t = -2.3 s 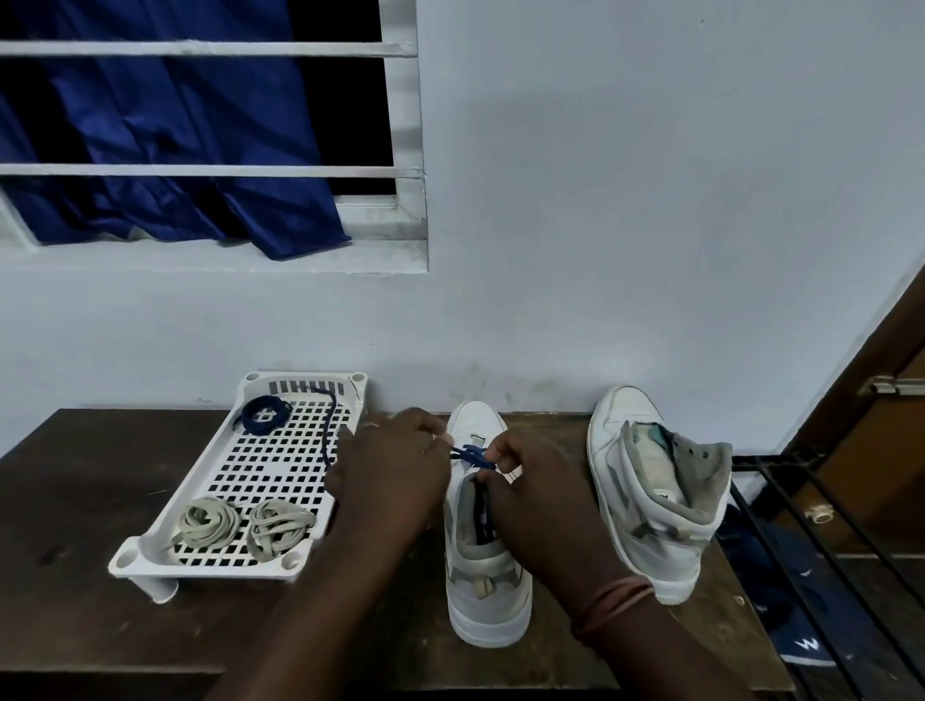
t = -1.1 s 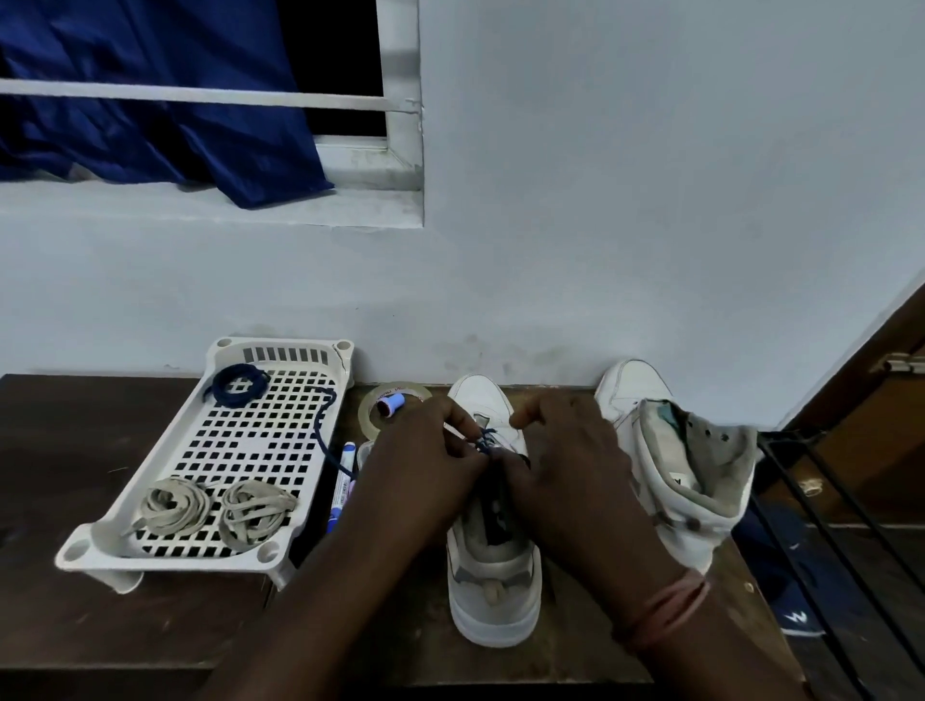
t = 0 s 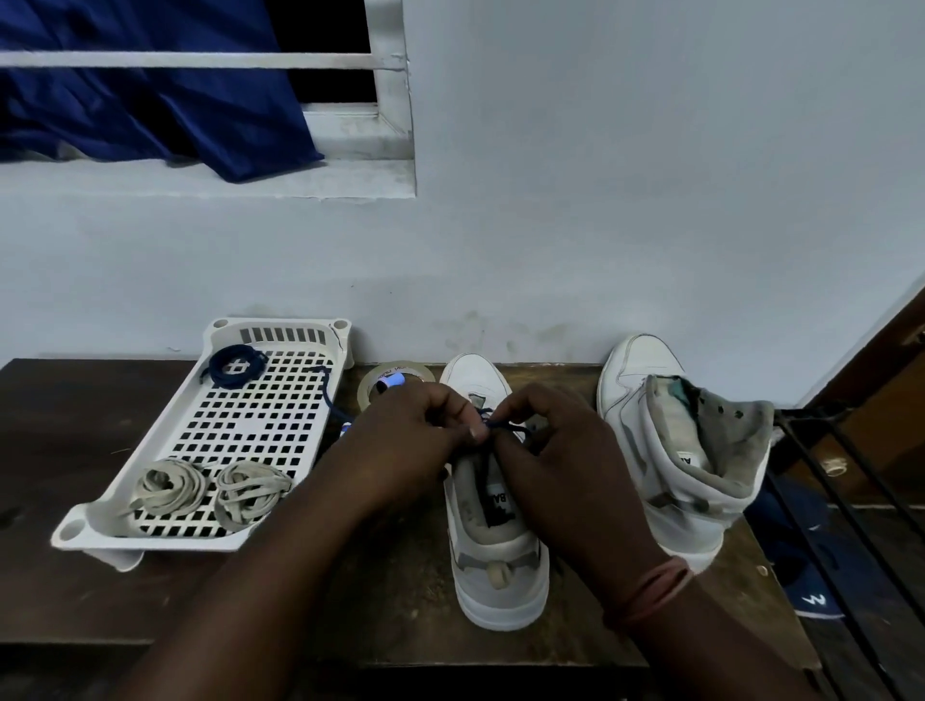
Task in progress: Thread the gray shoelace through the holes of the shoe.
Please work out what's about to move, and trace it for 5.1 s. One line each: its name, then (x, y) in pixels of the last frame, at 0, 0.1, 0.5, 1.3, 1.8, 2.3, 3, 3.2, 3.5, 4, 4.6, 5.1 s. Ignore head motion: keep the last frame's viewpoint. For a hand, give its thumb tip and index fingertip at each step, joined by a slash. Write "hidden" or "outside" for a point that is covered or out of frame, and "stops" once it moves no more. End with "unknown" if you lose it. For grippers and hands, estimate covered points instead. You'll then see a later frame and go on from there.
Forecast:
navy blue shoelace: (490, 421) (492, 421) (493, 413) (508, 398) (482, 426) (477, 423) (494, 427) (514, 419) (486, 429) (487, 426) (507, 436) (458, 423)
left hand: (480, 429)/(481, 435) (476, 418)/(491, 436) (484, 395)/(484, 421) (470, 341)/(470, 400) (332, 325)/(346, 342) (512, 470)/(433, 381) (498, 442)/(502, 406) (497, 430)/(496, 432) (448, 419)/(457, 433) (455, 380)/(479, 399) (499, 425)/(491, 430) (353, 309)/(350, 319)
right hand: (495, 433)/(494, 425) (493, 427)/(495, 422) (505, 369)/(478, 425) (557, 312)/(506, 386) (566, 312)/(578, 375) (495, 446)/(495, 420) (501, 444)/(520, 404) (502, 443)/(525, 401) (506, 442)/(524, 405) (503, 445)/(520, 408) (501, 436)/(516, 408) (507, 442)/(517, 410)

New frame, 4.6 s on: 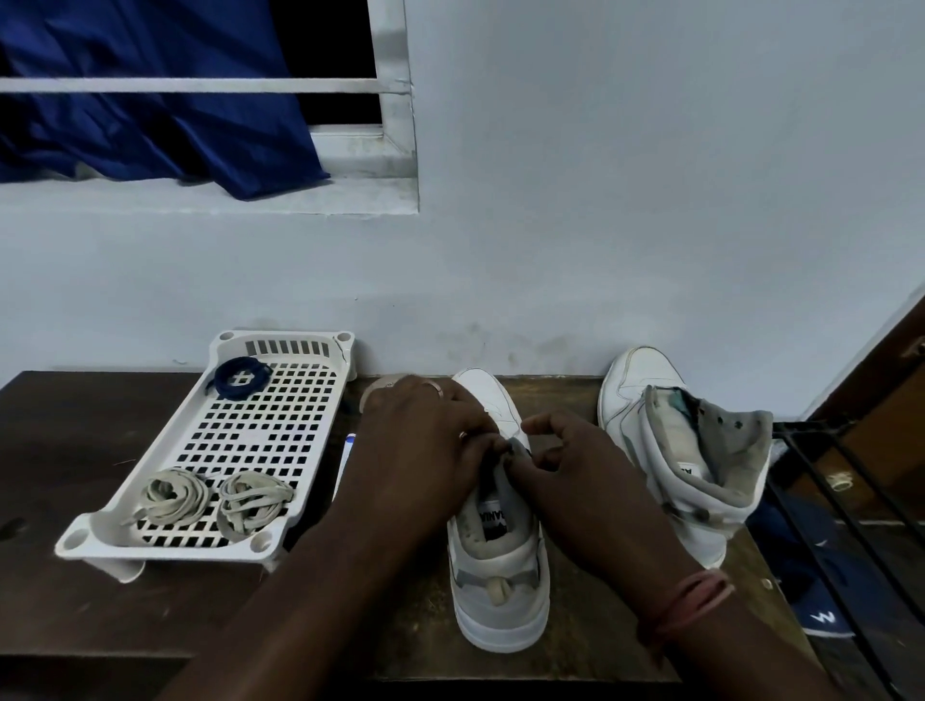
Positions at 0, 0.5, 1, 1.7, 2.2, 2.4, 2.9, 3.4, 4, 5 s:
navy blue shoelace: (509, 445) (460, 431) (487, 423) (474, 430) (467, 428) (477, 429) (473, 433) (504, 442) (485, 449) (486, 434)
left hand: (500, 434)/(493, 439) (358, 320)/(354, 329) (469, 377)/(478, 404) (469, 438)/(451, 446) (447, 441)/(441, 452) (448, 437)/(442, 450) (449, 436)/(441, 448) (468, 421)/(456, 448) (471, 476)/(481, 438) (452, 405)/(458, 411)
right hand: (502, 446)/(517, 418) (508, 452)/(518, 421) (500, 447)/(512, 424) (482, 443)/(480, 446) (470, 447)/(472, 442) (523, 382)/(517, 395) (485, 430)/(478, 436) (551, 359)/(567, 361) (516, 462)/(496, 464) (517, 416)/(512, 471)

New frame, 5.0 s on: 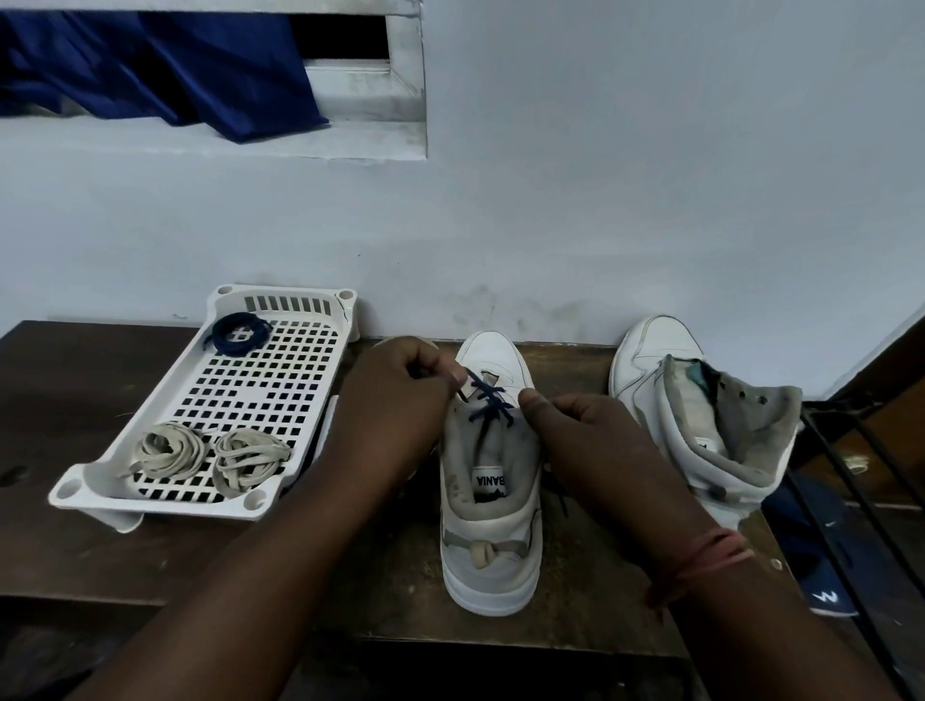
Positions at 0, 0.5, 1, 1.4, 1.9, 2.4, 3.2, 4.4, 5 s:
navy blue shoelace: (490, 399) (499, 403) (481, 388) (487, 390) (441, 395) (492, 406) (500, 390) (507, 409) (495, 400)
left hand: (456, 367)/(461, 374) (500, 412)/(501, 411) (507, 398)/(505, 368) (459, 325)/(460, 336) (291, 260)/(295, 258) (504, 384)/(474, 387) (448, 401)/(443, 423) (460, 389)/(452, 415) (456, 382)/(459, 396)
right hand: (524, 381)/(516, 438) (519, 382)/(534, 453) (518, 381)/(520, 442) (521, 382)/(532, 449) (515, 384)/(512, 439) (495, 414)/(488, 412) (583, 329)/(582, 328) (584, 298)/(591, 336) (594, 308)/(583, 326)

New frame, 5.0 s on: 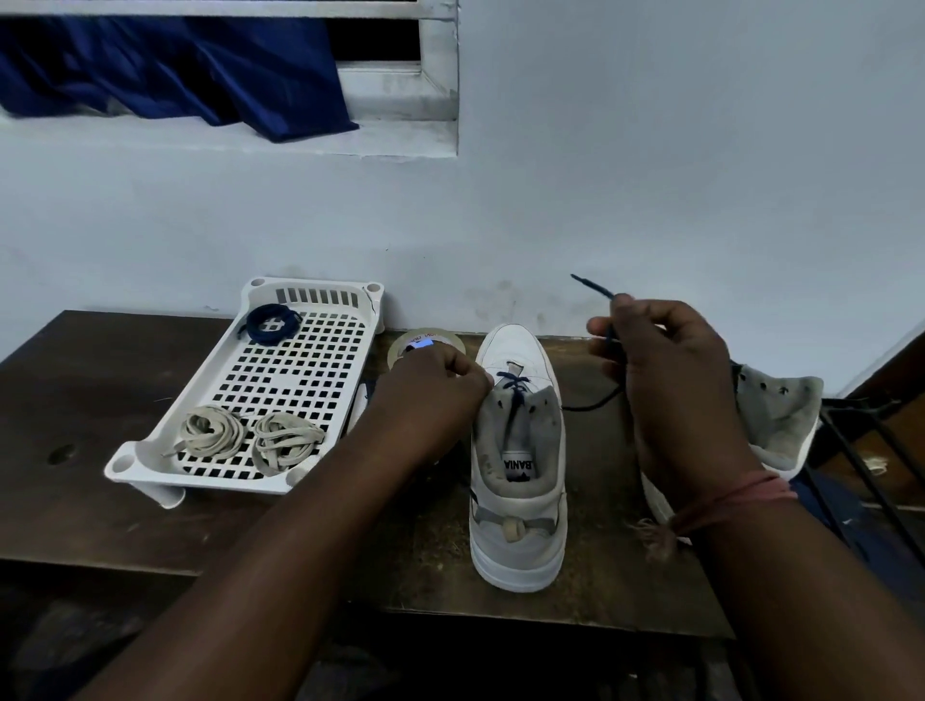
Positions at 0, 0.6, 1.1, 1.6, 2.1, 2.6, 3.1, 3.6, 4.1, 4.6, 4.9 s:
navy blue shoelace: (523, 387) (517, 387) (531, 374) (533, 376) (533, 379) (531, 377) (511, 382) (523, 379) (476, 367) (526, 384) (516, 378)
left hand: (486, 370)/(488, 384) (512, 406)/(501, 383) (504, 402)/(539, 391) (527, 396)/(514, 398) (534, 395)/(529, 386) (523, 393)/(517, 393) (475, 337)/(479, 313) (506, 329)/(504, 351) (334, 240)/(346, 255) (525, 388)/(521, 395) (475, 325)/(479, 341)
right hand: (622, 299)/(611, 317) (535, 415)/(542, 429) (549, 404)/(551, 428) (546, 399)/(543, 422) (544, 397)/(542, 424) (539, 395)/(547, 429) (540, 398)/(548, 433) (560, 400)/(561, 424) stops

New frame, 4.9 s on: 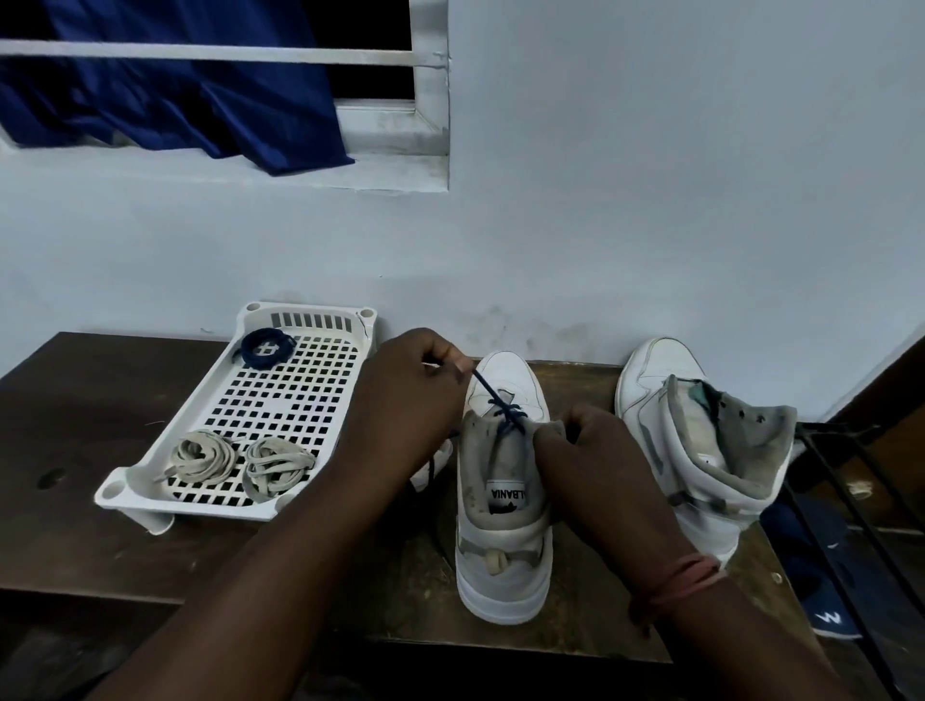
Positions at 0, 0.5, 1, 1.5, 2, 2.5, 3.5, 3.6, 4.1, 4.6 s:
navy blue shoelace: (503, 406) (501, 412) (503, 408) (523, 416) (504, 427) (515, 414) (520, 405) (530, 412) (514, 408) (516, 414)
left hand: (464, 354)/(467, 369) (446, 357)/(462, 368) (427, 351)/(442, 358) (513, 378)/(483, 371) (484, 431)/(472, 433) (487, 421)/(481, 425) (494, 420)/(475, 434) (500, 418)/(476, 430) (493, 420)/(472, 434) (498, 371)/(495, 380)
right hand: (548, 427)/(551, 453) (537, 427)/(532, 450) (551, 432)/(550, 448) (528, 429)/(518, 399) (538, 441)/(507, 425) (547, 401)/(552, 385) (559, 351)/(542, 372) (608, 326)/(594, 343) (538, 365)/(531, 383) (494, 420)/(545, 399)

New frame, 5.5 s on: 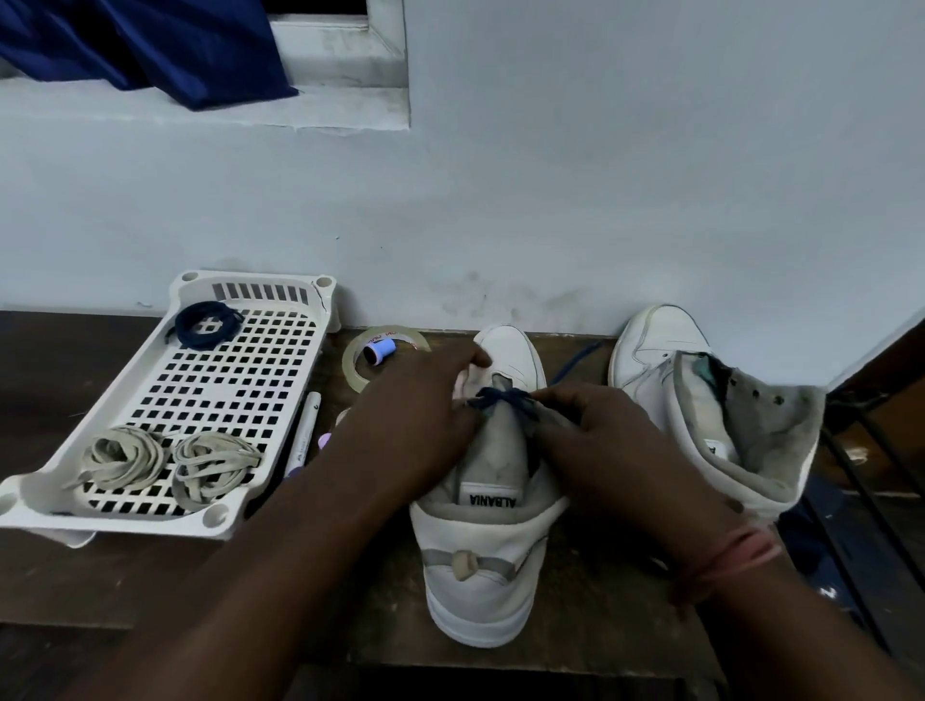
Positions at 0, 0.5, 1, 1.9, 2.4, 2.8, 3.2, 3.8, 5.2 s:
navy blue shoelace: (504, 397) (496, 393) (511, 400) (499, 389) (482, 402) (516, 396) (502, 395) (478, 398) (477, 404)
left hand: (478, 405)/(496, 364) (439, 356)/(441, 354) (481, 369)/(495, 375) (459, 317)/(472, 325) (453, 295)/(462, 293) (502, 354)/(509, 366) (454, 322)/(398, 318) (467, 392)/(473, 401) (458, 400)/(471, 404)
right hand: (531, 419)/(510, 410) (511, 423)/(511, 411) (509, 420)/(512, 417) (508, 427)/(512, 415) (495, 456)/(535, 408) (546, 448)/(530, 427) (520, 455)/(528, 412) (522, 445)/(470, 393) (524, 416)/(470, 395)

